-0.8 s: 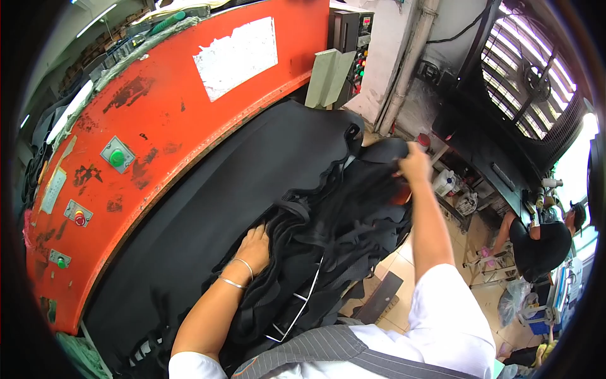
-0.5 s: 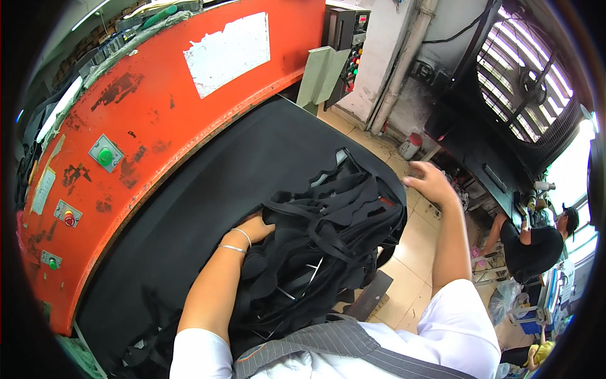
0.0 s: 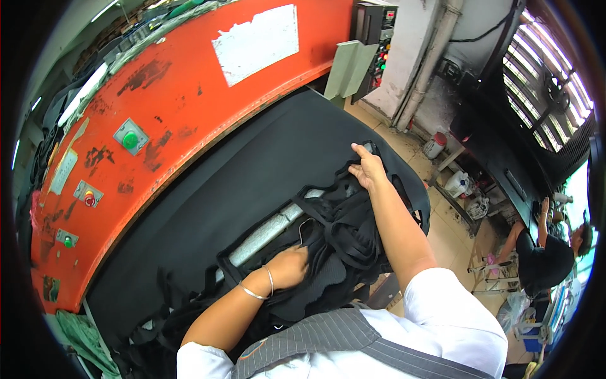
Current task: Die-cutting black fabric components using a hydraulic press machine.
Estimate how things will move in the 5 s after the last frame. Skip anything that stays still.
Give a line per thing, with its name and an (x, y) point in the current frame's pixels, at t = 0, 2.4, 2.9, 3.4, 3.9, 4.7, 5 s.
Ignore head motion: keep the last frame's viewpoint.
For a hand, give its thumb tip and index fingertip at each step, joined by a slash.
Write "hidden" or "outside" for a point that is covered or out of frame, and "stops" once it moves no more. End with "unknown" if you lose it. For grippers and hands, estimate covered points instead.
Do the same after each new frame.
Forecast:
metal cutting die: (305, 277) (305, 277) (305, 277) (305, 277) (305, 277) (291, 307) outside
large black fabric sheet: (237, 189) (141, 287) (190, 262) (187, 235) (216, 204) stops
bunch of black fabric scraps: (317, 261) (247, 308) stops
left hand: (303, 268)/(303, 263) (98, 321)/(105, 330) (99, 329)/(95, 326) (143, 329)/(125, 308) (153, 329)/(135, 309) (124, 339)/(114, 329) (153, 369)/(151, 358)
right hand: (353, 143)/(351, 149) (301, 148)/(300, 159) (305, 160)/(328, 158) (315, 144)/(328, 146) (321, 225)/(332, 221) (293, 322)/(295, 319) outside

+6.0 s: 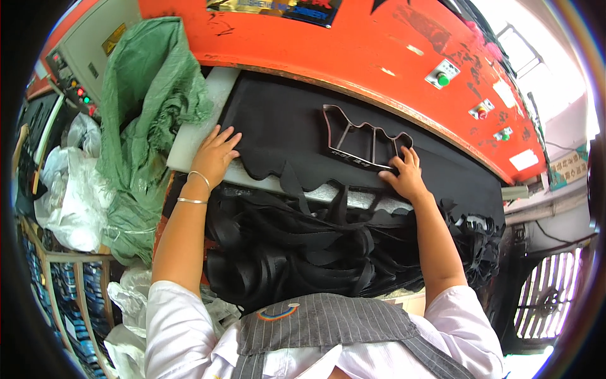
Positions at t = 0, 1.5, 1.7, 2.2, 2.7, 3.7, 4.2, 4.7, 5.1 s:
metal cutting die: (365, 142) (286, 115) (283, 104) hidden hidden (301, 114) (282, 143) (283, 134) (297, 112)
left hand: (236, 153)/(238, 134) (236, 130)/(234, 123) (245, 96)/(236, 86) (445, 96)/(432, 95) (331, 159)/(319, 161) (273, 190)/(270, 182) (245, 161)/(244, 157) (246, 144)/(245, 140) (243, 136)/(224, 115)
right hand: (383, 176)/(394, 164) (319, 154)/(324, 137) (383, 133)/(401, 100) (511, 122)/(514, 130) (512, 124)/(515, 132) (396, 206)/(398, 192) (299, 177)/(302, 173) (298, 173)/(290, 166) (302, 135)/(297, 139)

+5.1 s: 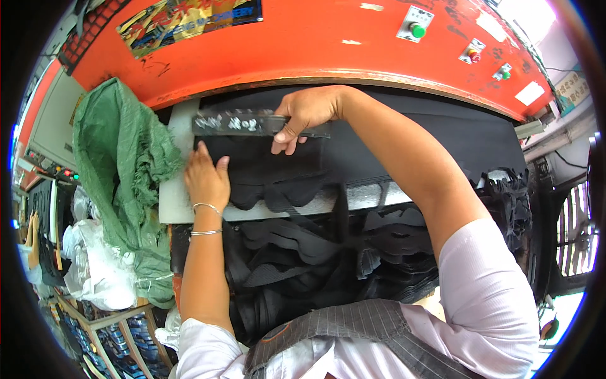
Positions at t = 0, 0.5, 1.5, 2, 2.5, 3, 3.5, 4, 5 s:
metal cutting die: (260, 124) (366, 119) (284, 121) (258, 109) (264, 110) (264, 110) (263, 111) (265, 103) (266, 107)
cut black fabric pieces: (267, 159) (267, 159) (267, 159) (267, 159) (259, 185) (257, 185) (262, 194) (258, 192) (306, 190)
left hand: (226, 159)/(199, 144) (195, 162)/(180, 170) (225, 152)/(212, 140) (204, 132)/(212, 134) (214, 132)/(215, 132) (206, 125)/(212, 130) (219, 133)/(218, 143) (215, 155)/(220, 148) (219, 156)/(204, 138)
right hand: (277, 145)/(276, 149) (382, 156)/(382, 145) (306, 147)/(300, 130) (286, 136)/(280, 119) (296, 187)/(298, 165) (269, 183)/(289, 158) (297, 152)/(295, 138) (290, 137)/(293, 127) (357, 199)/(345, 163)

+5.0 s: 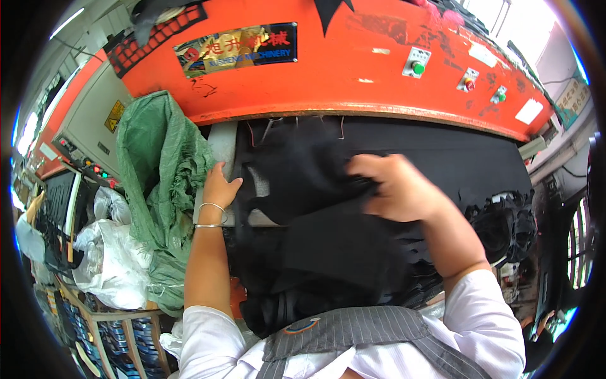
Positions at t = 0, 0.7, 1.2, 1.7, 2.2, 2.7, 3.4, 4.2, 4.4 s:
metal cutting die: (295, 124) (295, 124) (295, 124) (295, 124) (295, 124) (273, 136) (274, 137) (285, 121) (285, 121)
large black fabric sheet: (398, 152) (386, 161) (385, 156) (376, 162) (380, 164) (384, 156) stops
cut black fabric pieces: (317, 204) (450, 253) (363, 262) stops
left hand: (235, 178)/(221, 161) (266, 180)/(256, 186) (243, 154)/(242, 156) (244, 148)/(237, 155) (248, 163)/(244, 172) (234, 165)/(229, 160) (234, 159)/(227, 157) (279, 116)/(271, 110) (386, 111)/(379, 106)
right hand: (361, 207)/(350, 177) (462, 261)/(457, 234) (345, 224)/(342, 200) (324, 149)/(325, 150) (325, 165)/(325, 150) (310, 150)/(318, 144) (321, 150)/(323, 145) (418, 95)/(423, 74) (483, 84)/(486, 82)

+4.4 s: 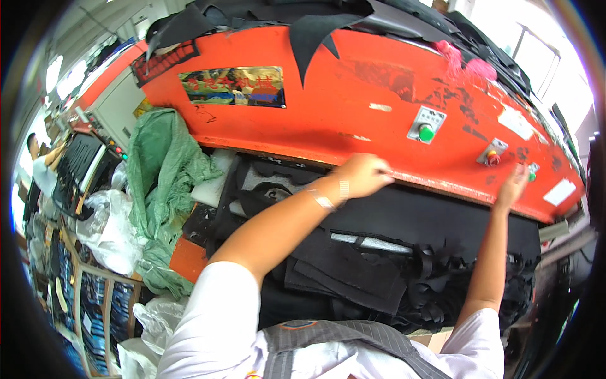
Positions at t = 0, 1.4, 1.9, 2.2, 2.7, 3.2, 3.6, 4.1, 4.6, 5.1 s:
metal cutting die: (282, 164) (282, 164) (275, 188) (281, 190) (278, 186) (271, 172) (441, 174) (406, 212) (401, 209) (401, 209)
large black fabric sheet: (398, 213) (398, 213) (398, 213) (398, 213) (398, 213) (398, 213) (398, 213) (398, 213) (449, 230) (410, 238)
left hand: (390, 181)/(387, 174) (308, 319)/(301, 313) (253, 197)/(250, 192) (264, 205)/(258, 202) (260, 202)/(256, 198) (249, 174)/(224, 151) (261, 186)/(261, 171) (307, 248)/(315, 223) (308, 196)/(288, 200) (300, 198)/(286, 208)
right hand: (518, 166)/(524, 162) (272, 230)/(271, 223) (302, 214)/(306, 207) (301, 214)/(307, 212) (292, 207)/(301, 201) (273, 207)/(275, 200) (376, 168)/(371, 156) (416, 171)/(408, 179) (509, 255)/(501, 261) (504, 247)/(506, 253)

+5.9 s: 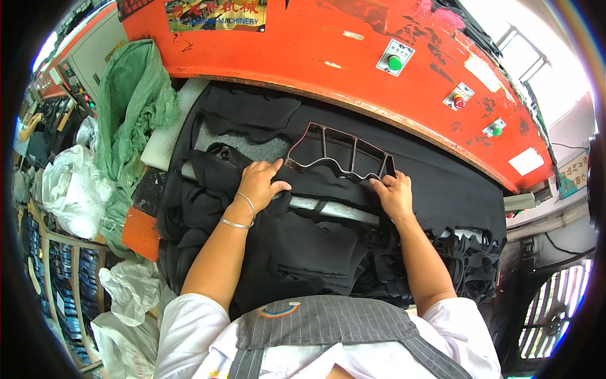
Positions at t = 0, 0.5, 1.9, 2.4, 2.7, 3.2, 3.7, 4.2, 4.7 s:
metal cutting die: (339, 154) (336, 168) hidden hidden hidden (358, 127) (342, 161) (363, 139) (345, 131)
bunch of black fabric scraps: (341, 261) (341, 261) (341, 261) (341, 261) (331, 173) (361, 209) (367, 261) stops
left hand: (288, 185)/(281, 161) (280, 180)/(282, 170) (405, 84)/(392, 90) (284, 167)/(298, 143) (287, 107)/(292, 96) (323, 178)/(322, 160) (295, 180)/(289, 175) (312, 184)/(302, 157) (302, 167)/(300, 156)
right hand: (372, 183)/(382, 186) (373, 210)/(393, 177) (516, 126)/(522, 133) (427, 186)/(426, 173) (366, 217)/(369, 194) (360, 254)/(363, 237) (356, 187)/(358, 173) (373, 165)/(378, 155) (356, 162)/(365, 149)

